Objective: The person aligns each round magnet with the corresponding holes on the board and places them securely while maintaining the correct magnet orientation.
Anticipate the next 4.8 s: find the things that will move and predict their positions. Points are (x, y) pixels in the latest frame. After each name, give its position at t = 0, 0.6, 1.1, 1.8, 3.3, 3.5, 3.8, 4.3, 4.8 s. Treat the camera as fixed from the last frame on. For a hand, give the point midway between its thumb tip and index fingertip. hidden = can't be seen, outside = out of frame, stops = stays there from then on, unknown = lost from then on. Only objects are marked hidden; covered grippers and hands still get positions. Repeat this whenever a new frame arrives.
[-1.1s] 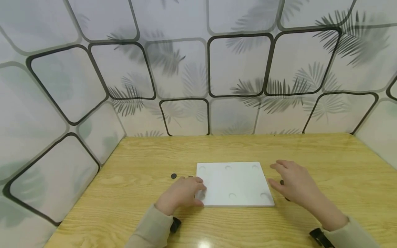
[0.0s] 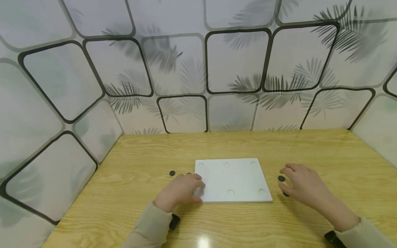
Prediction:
right hand: (279, 179) (281, 183) (281, 190) (283, 195) (285, 195) (285, 195) (286, 195) (287, 197) (285, 194)

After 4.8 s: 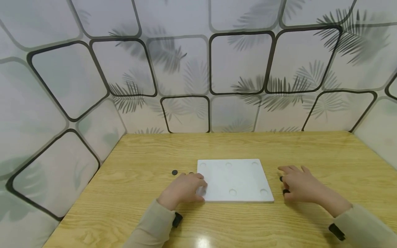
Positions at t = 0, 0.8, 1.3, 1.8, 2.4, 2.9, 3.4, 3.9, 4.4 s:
round black magnet: (286, 192) (276, 186) (270, 186) (265, 186) (263, 186) (262, 187) stops
right hand: (287, 194) (276, 188) (271, 187) (267, 188) (264, 188) (264, 189) (264, 192) unknown

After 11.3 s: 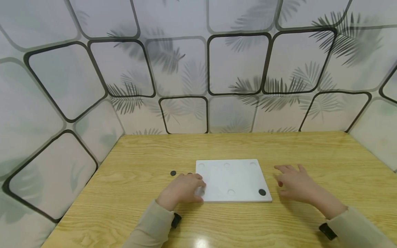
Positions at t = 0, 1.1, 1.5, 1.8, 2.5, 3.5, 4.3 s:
right hand: (281, 190) (284, 190) (282, 189) (282, 186) (280, 183) stops

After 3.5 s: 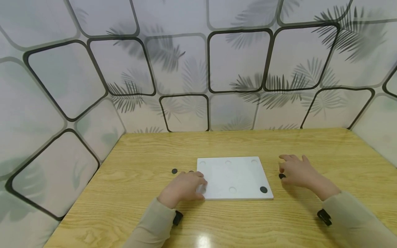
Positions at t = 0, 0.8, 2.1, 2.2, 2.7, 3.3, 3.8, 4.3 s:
round black magnet: (282, 176) (282, 176) (282, 178) (282, 178) (280, 178) (278, 178) (272, 178) (268, 178)
right hand: (281, 178) (281, 179) (284, 180) (284, 180) (282, 180) (280, 180) (274, 179) (268, 180)

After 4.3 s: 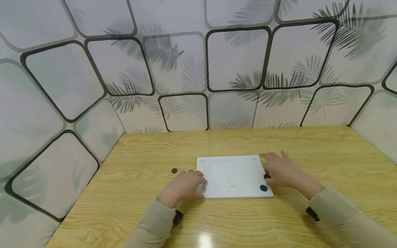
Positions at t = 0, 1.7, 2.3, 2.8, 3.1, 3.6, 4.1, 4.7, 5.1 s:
round black magnet: (267, 176) (249, 182) (245, 184) (241, 185) (239, 186) (236, 186) (234, 187) stops
right hand: (268, 178) (251, 184) (248, 185) (244, 187) (242, 187) (238, 188) (237, 189) stops

